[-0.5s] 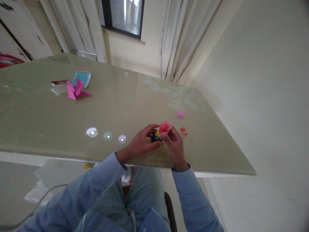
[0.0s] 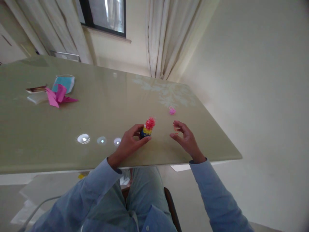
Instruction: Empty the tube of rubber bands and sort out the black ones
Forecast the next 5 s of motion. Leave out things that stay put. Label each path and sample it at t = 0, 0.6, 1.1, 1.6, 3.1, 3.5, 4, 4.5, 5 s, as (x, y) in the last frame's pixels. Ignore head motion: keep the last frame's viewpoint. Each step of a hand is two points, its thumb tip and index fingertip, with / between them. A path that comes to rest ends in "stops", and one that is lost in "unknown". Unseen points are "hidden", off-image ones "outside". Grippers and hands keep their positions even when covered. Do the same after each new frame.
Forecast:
small bunch of red rubber bands: (176, 127) (176, 127) (176, 127) (176, 127) (176, 127) (176, 127) (176, 127) (176, 127) (179, 133)
right hand: (172, 134)/(174, 122) (178, 136)/(175, 123) (177, 134)/(175, 123) (182, 128)/(176, 120) (188, 125)/(182, 115) (184, 126)/(176, 118) (185, 123)/(180, 117) (175, 139)/(172, 132) (187, 138)/(178, 129)

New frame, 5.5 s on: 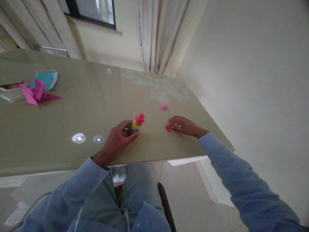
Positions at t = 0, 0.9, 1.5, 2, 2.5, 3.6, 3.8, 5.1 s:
small bunch of red rubber bands: (168, 128) (169, 128) (168, 128) (168, 123) (171, 119) (147, 113) (147, 116) (146, 116)
right hand: (171, 127)/(167, 123) (171, 128)/(170, 122) (170, 129)/(168, 130) (169, 126)/(167, 124) (170, 118)/(170, 115) (147, 114)/(144, 112) (147, 117)/(144, 116) (150, 116)/(146, 116)

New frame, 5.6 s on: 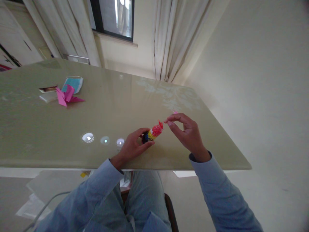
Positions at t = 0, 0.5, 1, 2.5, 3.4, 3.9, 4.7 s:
right hand: (170, 122)/(167, 121) (161, 132)/(157, 122) (161, 135)/(158, 129) (163, 130)/(160, 125) (156, 132)/(154, 128) (159, 132)/(154, 127) (159, 131)/(156, 127)

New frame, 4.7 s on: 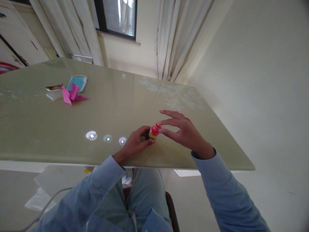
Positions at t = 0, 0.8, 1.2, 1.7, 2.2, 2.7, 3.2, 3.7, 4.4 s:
clear plastic tube of colored rubber bands: (153, 133) (152, 131) (153, 131) (154, 130) (161, 127) (166, 135) (171, 130) stops
small pink cap: (179, 111) (179, 111) (179, 111) (179, 111) (179, 111) (179, 111) (179, 111) (183, 118) (166, 110)
left hand: (156, 141)/(155, 130) (155, 140)/(154, 129) (154, 137)/(155, 129) (157, 139)/(152, 130) (149, 128)/(147, 126) (167, 112)/(167, 107) (178, 115)/(181, 111) (179, 120)/(182, 111) (167, 113)/(165, 111)
right hand: (161, 130)/(158, 125) (164, 130)/(162, 120) (165, 136)/(163, 124) (155, 136)/(152, 128) (161, 127)/(160, 124) (171, 137)/(163, 130) (176, 132)/(167, 125) (175, 130)/(166, 124) (174, 128)/(168, 123)

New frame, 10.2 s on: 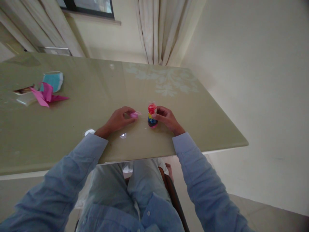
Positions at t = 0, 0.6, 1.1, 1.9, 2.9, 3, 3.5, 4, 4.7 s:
small pink cap: (134, 115) (134, 115) (134, 115) (134, 114) (133, 114) (133, 114) (133, 114) (134, 114) (140, 120)
left hand: (137, 118)/(135, 113) (137, 117)/(134, 113) (137, 117)/(134, 113) (136, 117)/(134, 113) (136, 117)/(134, 113) (136, 117)/(134, 113) (137, 116)/(134, 113) (137, 116)/(134, 112) (143, 128)/(145, 112)
right hand: (152, 116)/(154, 114) (151, 117)/(154, 115) (151, 118)/(154, 117) (150, 119)/(150, 116) (150, 120)/(149, 116) (150, 120)/(149, 116) (149, 121)/(148, 116) (149, 123)/(148, 115) (148, 125)/(148, 114)

